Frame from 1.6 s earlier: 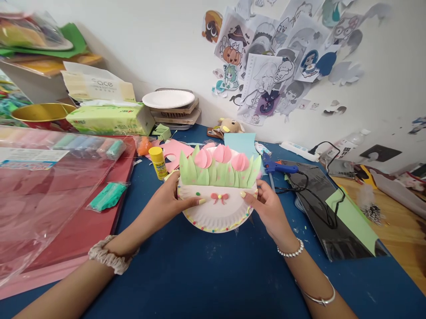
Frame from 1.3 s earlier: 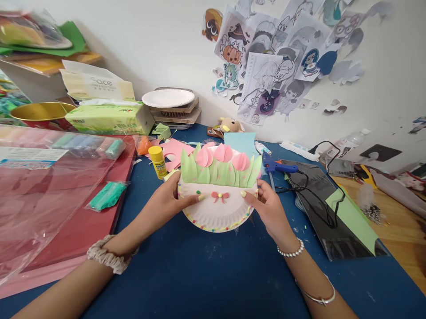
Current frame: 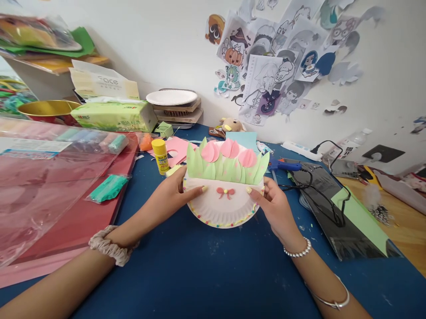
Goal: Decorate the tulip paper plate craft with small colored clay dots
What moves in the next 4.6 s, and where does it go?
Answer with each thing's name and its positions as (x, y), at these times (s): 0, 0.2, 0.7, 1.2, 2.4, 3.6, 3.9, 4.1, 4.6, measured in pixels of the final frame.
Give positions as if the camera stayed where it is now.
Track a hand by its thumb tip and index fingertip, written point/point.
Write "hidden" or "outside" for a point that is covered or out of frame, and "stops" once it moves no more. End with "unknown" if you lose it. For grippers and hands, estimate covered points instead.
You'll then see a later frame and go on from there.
tulip paper plate craft: (224, 183) (224, 182) (223, 184) (223, 184) (224, 184) (226, 183) (229, 182) (237, 181) (260, 166)
left hand: (207, 186)/(205, 168) (208, 185)/(204, 168) (205, 177)/(202, 172) (209, 184)/(200, 170) (205, 184)/(201, 168) (195, 171)/(197, 172) (191, 168)/(194, 171) (191, 169)/(191, 172) (173, 156)/(172, 158)
right hand: (250, 189)/(252, 181) (250, 188)/(252, 180) (249, 188)/(251, 180) (248, 189)/(251, 181) (250, 189)/(252, 181) (251, 188)/(253, 179) (254, 186)/(255, 179) (264, 181)/(263, 175) (282, 173)/(278, 170)

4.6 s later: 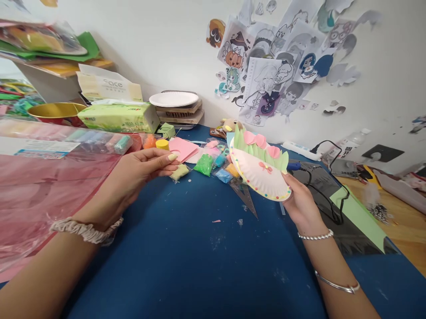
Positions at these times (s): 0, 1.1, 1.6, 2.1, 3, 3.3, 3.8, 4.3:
tulip paper plate craft: (260, 166) (257, 168) (239, 171) (230, 175) stops
left hand: (177, 155)/(175, 158) (154, 173)/(150, 179) (204, 173)/(200, 167) (217, 183)/(216, 178) (216, 182)/(215, 181) (213, 181)/(215, 179) (216, 184)/(216, 181) (216, 183)/(217, 177)
right hand: (281, 171)/(277, 169) (278, 173)/(273, 169) (262, 178)/(263, 173) (254, 182)/(257, 176) stops

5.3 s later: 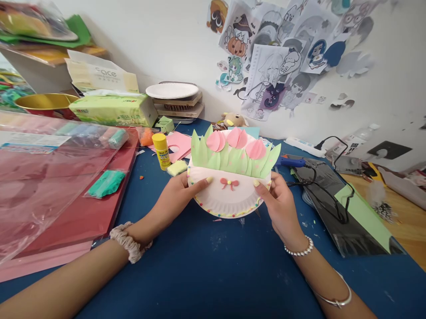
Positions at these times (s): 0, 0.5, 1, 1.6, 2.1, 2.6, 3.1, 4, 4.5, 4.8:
tulip paper plate craft: (230, 174) (234, 173) (235, 173) (235, 172) (235, 174) (232, 177) (232, 177) (230, 182) stops
left hand: (213, 179)/(213, 179) (215, 183)/(218, 174) (214, 183)/(220, 173) (214, 182)/(219, 175) (200, 176)/(201, 166) (206, 187)/(208, 188) (208, 188)/(208, 190) (207, 190)/(210, 192) (208, 188)/(210, 184) (211, 194)/(214, 178)

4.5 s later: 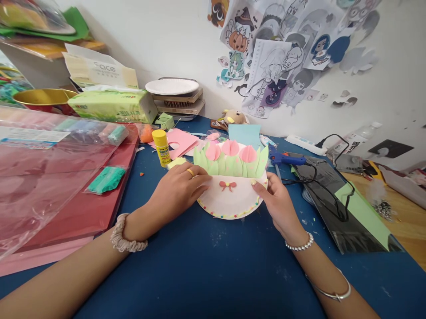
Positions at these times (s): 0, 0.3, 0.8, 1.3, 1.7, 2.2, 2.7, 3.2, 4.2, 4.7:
left hand: (209, 185)/(211, 181) (211, 191)/(215, 175) (210, 191)/(214, 180) (209, 189)/(213, 179) (212, 192)/(214, 180) stops

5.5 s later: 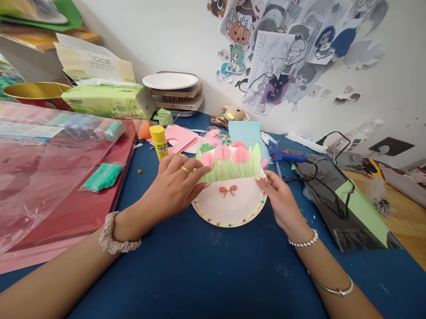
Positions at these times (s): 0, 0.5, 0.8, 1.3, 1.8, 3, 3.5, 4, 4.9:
tulip paper plate craft: (228, 183) (228, 182) (227, 181) (226, 180) (234, 167) (235, 170) (233, 171) stops
left hand: (206, 181)/(210, 172) (203, 177)/(206, 167) (202, 176)/(205, 166) (201, 175)/(204, 165) (189, 156)/(186, 148) (220, 191)/(224, 187) (221, 193)/(221, 194) (221, 194)/(218, 203) (218, 193)/(214, 201)
right hand: (257, 176)/(254, 172) (259, 175)/(254, 173) (264, 172)/(253, 175) (260, 180)/(252, 174) (268, 174)/(262, 167) (235, 187)/(231, 187) (221, 185)/(214, 186) (220, 186)/(213, 189) (220, 187)/(213, 185)

